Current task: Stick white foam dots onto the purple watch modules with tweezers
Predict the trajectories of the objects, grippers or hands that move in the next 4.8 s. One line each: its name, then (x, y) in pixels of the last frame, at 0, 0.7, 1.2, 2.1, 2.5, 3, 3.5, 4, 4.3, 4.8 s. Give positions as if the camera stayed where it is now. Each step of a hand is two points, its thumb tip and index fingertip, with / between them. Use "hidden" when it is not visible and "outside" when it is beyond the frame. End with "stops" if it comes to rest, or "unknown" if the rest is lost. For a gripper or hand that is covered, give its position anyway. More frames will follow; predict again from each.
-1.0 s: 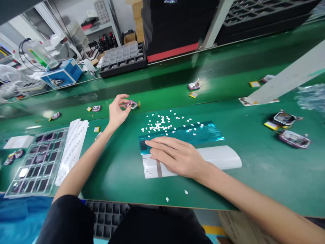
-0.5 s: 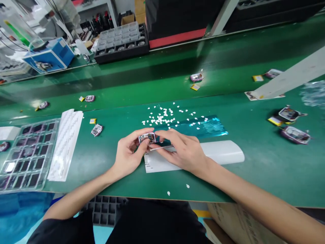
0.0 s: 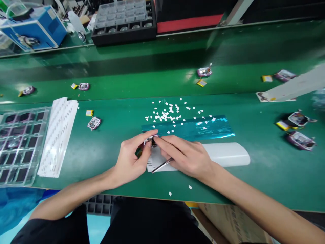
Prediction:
metal tweezers: (162, 165) (161, 157) (163, 147) (166, 159) (171, 144) (163, 156) (161, 160) (174, 154) (167, 138) (172, 134)
purple watch module with battery: (150, 141) (147, 141) (148, 148) (149, 148) (149, 146) (150, 145) (151, 144) (151, 148) (152, 149) (146, 175)
left hand: (150, 142)/(160, 132) (148, 137)/(156, 135) (154, 143)/(158, 145) (154, 144)/(159, 145) (152, 142)/(156, 139) (151, 143)/(152, 137) (153, 142)/(152, 139) (154, 147)/(152, 147) (159, 150)/(158, 144) (146, 175)/(153, 168)
right hand: (168, 144)/(155, 139) (170, 142)/(155, 143) (165, 132)/(153, 133) (163, 143)/(153, 138) (173, 131)/(162, 117) (165, 140)/(158, 136) (164, 143)/(154, 139) (156, 146)/(154, 142) (154, 146)/(158, 145) (166, 135)/(164, 148)

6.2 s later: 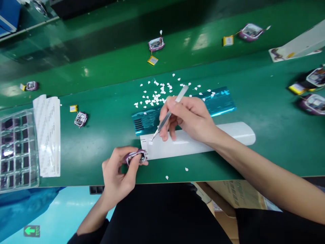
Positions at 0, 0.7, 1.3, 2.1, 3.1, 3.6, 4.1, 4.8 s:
metal tweezers: (170, 113) (174, 119) (172, 118) (173, 119) (154, 117) (170, 117) (170, 131) (160, 146)
purple watch module with battery: (137, 157) (155, 149) (155, 147) (156, 149) (129, 131) (125, 140) hidden (101, 109)
left hand: (139, 156)/(138, 150) (160, 155)/(156, 143) (160, 155)/(156, 142) (156, 151)/(155, 143) (132, 135)/(140, 131) (132, 139)/(140, 137) (100, 112)/(99, 106) (123, 111)/(122, 112)
right hand: (165, 98)/(163, 120) (166, 111)/(164, 132) (168, 108)/(164, 130) (165, 113)/(162, 134) (152, 118)/(142, 122) (162, 113)/(144, 110) (161, 124)/(148, 120) (156, 140)/(144, 137)

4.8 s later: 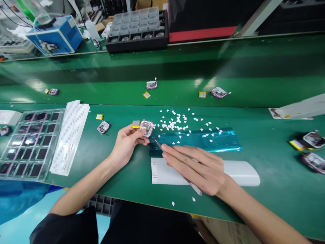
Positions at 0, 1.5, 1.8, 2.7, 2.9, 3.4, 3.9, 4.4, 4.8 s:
metal tweezers: (178, 167) (177, 169) (176, 165) (182, 174) (186, 165) (180, 170) (181, 173) (180, 166) (179, 170)
purple watch module with battery: (146, 128) (152, 131) (151, 128) (123, 91) stops
purple watch module with battery: (151, 85) (151, 85) (151, 85) (147, 89) (157, 106) (164, 150) (161, 156) (160, 153) (160, 149)
left hand: (149, 129)/(146, 130) (155, 134)/(150, 128) (154, 134)/(148, 127) (145, 88)/(144, 86) (156, 103)/(156, 103) (160, 148)/(166, 140) (164, 154)/(164, 152) (163, 152)/(166, 149) (160, 150)/(159, 145)
right hand: (173, 161)/(164, 156) (175, 164)/(163, 157) (173, 160)/(163, 154) (172, 164)/(163, 152) (184, 154)/(169, 151) (174, 151)/(168, 149) (177, 153)/(167, 151) (181, 147)/(171, 139) (179, 152)/(169, 145)

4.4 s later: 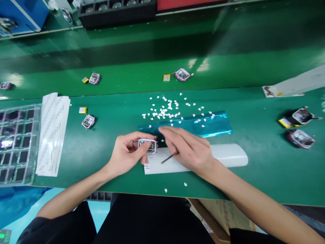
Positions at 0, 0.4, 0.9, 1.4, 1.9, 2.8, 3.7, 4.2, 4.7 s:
metal tweezers: (170, 157) (168, 161) (160, 170) (171, 144) (170, 138) (171, 139) (167, 139) (171, 133) (179, 137)
purple watch module with battery: (147, 146) (147, 142) (146, 147) (151, 149) (150, 149) (148, 180) (143, 173) (143, 172) (161, 165)
left hand: (152, 144)/(155, 140) (150, 141)/(148, 137) (151, 145)/(149, 145) (153, 147)/(150, 145) (153, 149)/(148, 147) (143, 177)/(147, 179) (140, 169)/(142, 168) (139, 166)/(142, 162) (164, 168)/(162, 149)
right hand: (171, 136)/(160, 129) (168, 143)/(158, 136) (159, 149)/(150, 141) (152, 143)/(154, 144) (152, 141)/(154, 144) (157, 141)/(158, 147) (156, 145)/(157, 148) (160, 135)/(160, 144) (167, 136)/(166, 147)

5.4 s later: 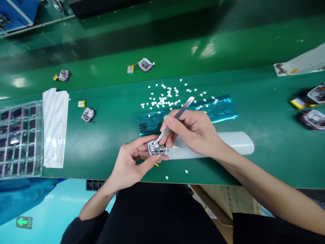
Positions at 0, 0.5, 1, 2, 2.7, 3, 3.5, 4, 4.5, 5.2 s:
metal tweezers: (175, 120) (174, 120) (192, 114) (180, 116) (168, 138) (165, 143) (167, 146) (171, 143) (168, 142) (203, 118)
purple watch module with battery: (157, 148) (156, 148) (154, 152) (122, 134) (131, 108) (134, 112) (136, 115) (138, 113) (97, 71) (70, 72)
purple watch module with battery: (145, 65) (145, 65) (145, 65) (145, 65) (145, 65) (145, 65) (145, 65) (145, 65) (145, 65) (142, 108)
left hand: (161, 156)/(161, 137) (161, 156)/(160, 138) (151, 151)/(158, 144) (116, 119)/(125, 117) (134, 109)/(127, 113) (137, 114)/(129, 118) (141, 115)/(132, 121) (143, 115)/(138, 105) (99, 72)/(96, 69) (150, 103)/(145, 97)
right hand: (163, 119)/(164, 133) (161, 121)/(163, 134) (172, 116)/(164, 127) (174, 108)/(164, 106) (158, 130)/(153, 130) (157, 137)/(150, 133) (156, 138)/(152, 137) (159, 134)/(153, 134) (160, 133)/(152, 133) (186, 116)/(176, 119)

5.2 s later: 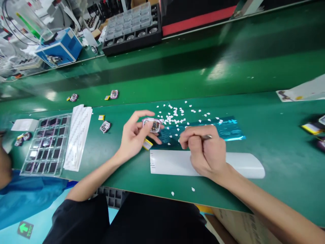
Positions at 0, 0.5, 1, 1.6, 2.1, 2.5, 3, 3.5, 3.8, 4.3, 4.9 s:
metal tweezers: (201, 138) (177, 152) (174, 156) (179, 147) (176, 157) (175, 157) (173, 156) (169, 164) (180, 154) (178, 147) (181, 159)
purple watch module with battery: (152, 126) (154, 141) (154, 143) (156, 146) (155, 148) (154, 149) (155, 146) (157, 147) (155, 149) (157, 151) (158, 150)
left hand: (158, 122)/(155, 117) (158, 142)/(160, 136) (157, 143)/(160, 138) (163, 142)/(164, 143) (164, 143)/(164, 147) (163, 145)/(165, 148) (160, 143)/(158, 141) (160, 145)/(158, 144) (158, 147)/(157, 150) (162, 148)/(155, 146) (162, 146)/(155, 147)
right hand: (187, 135)/(179, 137) (171, 141)/(162, 142) (169, 145)/(159, 142) (165, 141)/(164, 140) (173, 142)/(159, 139) (175, 141)/(161, 140) (175, 139)/(160, 136) (163, 151)/(159, 141) (166, 146)/(158, 145) (162, 144)/(162, 146) (168, 148)/(158, 146)

